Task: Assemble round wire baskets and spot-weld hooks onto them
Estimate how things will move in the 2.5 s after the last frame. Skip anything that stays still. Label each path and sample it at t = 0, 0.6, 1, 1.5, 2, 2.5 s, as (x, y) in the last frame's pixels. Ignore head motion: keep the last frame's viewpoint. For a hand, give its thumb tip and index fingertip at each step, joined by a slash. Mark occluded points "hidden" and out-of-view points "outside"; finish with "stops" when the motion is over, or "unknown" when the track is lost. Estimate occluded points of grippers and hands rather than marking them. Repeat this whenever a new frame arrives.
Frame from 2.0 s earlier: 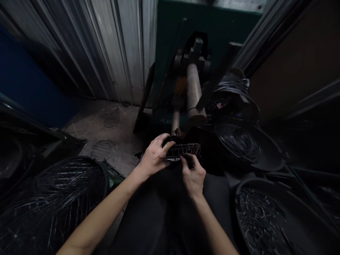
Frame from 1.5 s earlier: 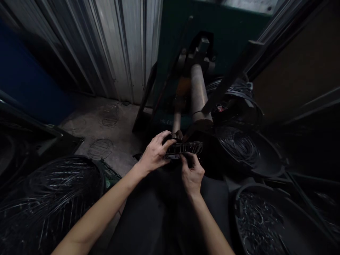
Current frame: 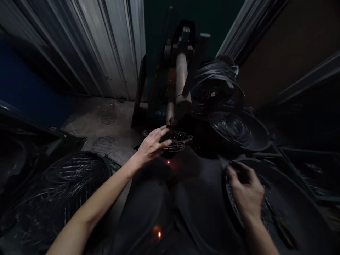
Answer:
round wire basket with barred bottom: (169, 140) (166, 165) (151, 174) (150, 177) (152, 176) (153, 175)
round wire frame with open centre: (169, 141) (167, 165) (151, 175) (151, 177) (153, 175) (154, 175)
left hand: (164, 149)/(172, 142) (150, 187)/(158, 182) (129, 211)/(132, 214) (122, 183)/(118, 173) (121, 182)/(119, 177) (124, 191)/(118, 177)
right hand: (228, 167)/(232, 161) (218, 154)/(216, 151) (170, 157)/(171, 158) (167, 159)/(171, 161) (169, 157)/(169, 155) (169, 158)/(167, 155)

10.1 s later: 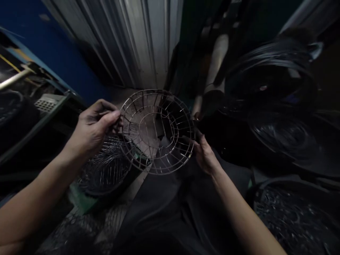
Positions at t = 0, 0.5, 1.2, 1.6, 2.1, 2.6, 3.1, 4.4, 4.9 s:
round wire basket with barred bottom: (157, 132) (162, 131) (175, 110) (187, 110) (180, 114) (176, 120) (175, 122) (158, 127) hidden
round wire frame with open centre: (157, 132) (162, 131) (175, 110) (187, 110) (180, 114) (176, 120) (176, 121) (160, 128) hidden
left hand: (119, 114)/(117, 115) (121, 104)/(119, 109) (176, 45)/(164, 47) (211, 20)/(188, 30) (151, 89)/(142, 90) (134, 111)/(130, 112) (135, 119)/(132, 119) (130, 147)/(136, 144) unknown
right hand: (200, 134)/(192, 128) (201, 134)/(198, 131) (201, 125)/(202, 123) (216, 119)/(219, 116) (207, 124)/(208, 121) (208, 119)/(209, 119) (206, 117)/(209, 119) (140, 158)/(152, 165) (179, 139)/(196, 163)

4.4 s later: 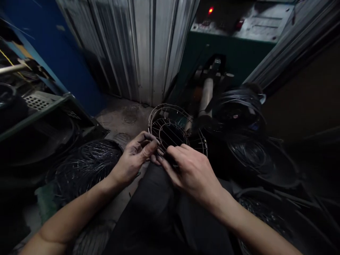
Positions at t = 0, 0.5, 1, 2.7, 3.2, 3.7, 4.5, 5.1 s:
round wire basket with barred bottom: (175, 135) (199, 178) (181, 195) (158, 202) (159, 167) hidden hidden hidden
round wire frame with open centre: (176, 136) (204, 188) (185, 199) hidden hidden (204, 185) (181, 182) (179, 184)
large thin wire ring: hidden hidden hidden hidden hidden hidden (232, 109) (255, 127)
left hand: (158, 146)/(157, 146) (199, 160)/(202, 141) (172, 186)/(181, 185) (128, 219)/(138, 214) (147, 149)/(146, 149) (158, 149)/(160, 138) (165, 165)/(167, 160) (167, 161)/(166, 159)
right hand: (158, 157)/(165, 165) (202, 140)/(204, 158) (183, 170)/(187, 181) unknown

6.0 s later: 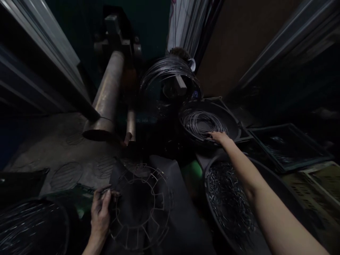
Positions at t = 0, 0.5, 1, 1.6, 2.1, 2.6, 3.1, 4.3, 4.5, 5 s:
round wire frame with open centre: (140, 205) (140, 216) (124, 246) (145, 208) (143, 214) (143, 216) (142, 214) (149, 213) stops
large thin wire ring: (203, 115) (210, 124) (146, 237) (146, 211) (144, 216) (143, 218) (142, 216) (149, 214) (150, 214) (152, 212)
left hand: (109, 191)/(108, 189) (107, 193)/(111, 187) (77, 244)/(97, 212) (105, 216)/(110, 199) (104, 213)/(110, 199) (108, 206)/(113, 198) (106, 205)/(110, 198) (115, 205)/(118, 200) (116, 206)/(119, 201) (115, 208)/(119, 201)
right hand: (207, 138)/(208, 135) (237, 116)/(227, 116) (169, 180)/(166, 170) (164, 180)/(160, 171) (165, 185)/(162, 176) (167, 192)/(167, 186) (167, 190)/(168, 188) (176, 202)/(174, 192) (179, 203)/(177, 196) (177, 201)/(177, 191)

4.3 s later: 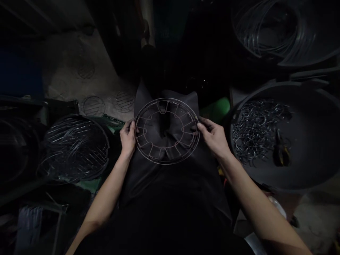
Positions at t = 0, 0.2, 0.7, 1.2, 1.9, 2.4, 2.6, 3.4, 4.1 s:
round wire frame with open centre: (167, 130) (168, 131) (169, 130) (168, 131) (169, 133) (170, 143) (170, 146) (160, 155) (168, 143)
large thin wire ring: (167, 131) (168, 131) (169, 130) (168, 131) (168, 128) (168, 136) (168, 139) (158, 148) (168, 137)
left hand: (135, 121)/(137, 119) (136, 122)/(138, 120) (136, 123)/(138, 120) (138, 120)/(137, 120) (130, 125)/(132, 119) (130, 136)/(132, 130) (131, 138)/(133, 132) (132, 142)/(135, 136) (129, 136)/(129, 130)
right hand: (197, 123)/(195, 117) (200, 124)/(198, 120) (198, 123)/(198, 117) (196, 117)/(197, 117) (203, 103)/(200, 101) (193, 107)/(185, 108) (193, 108)/(187, 111) (161, 113)/(161, 116) (191, 102)/(181, 104)

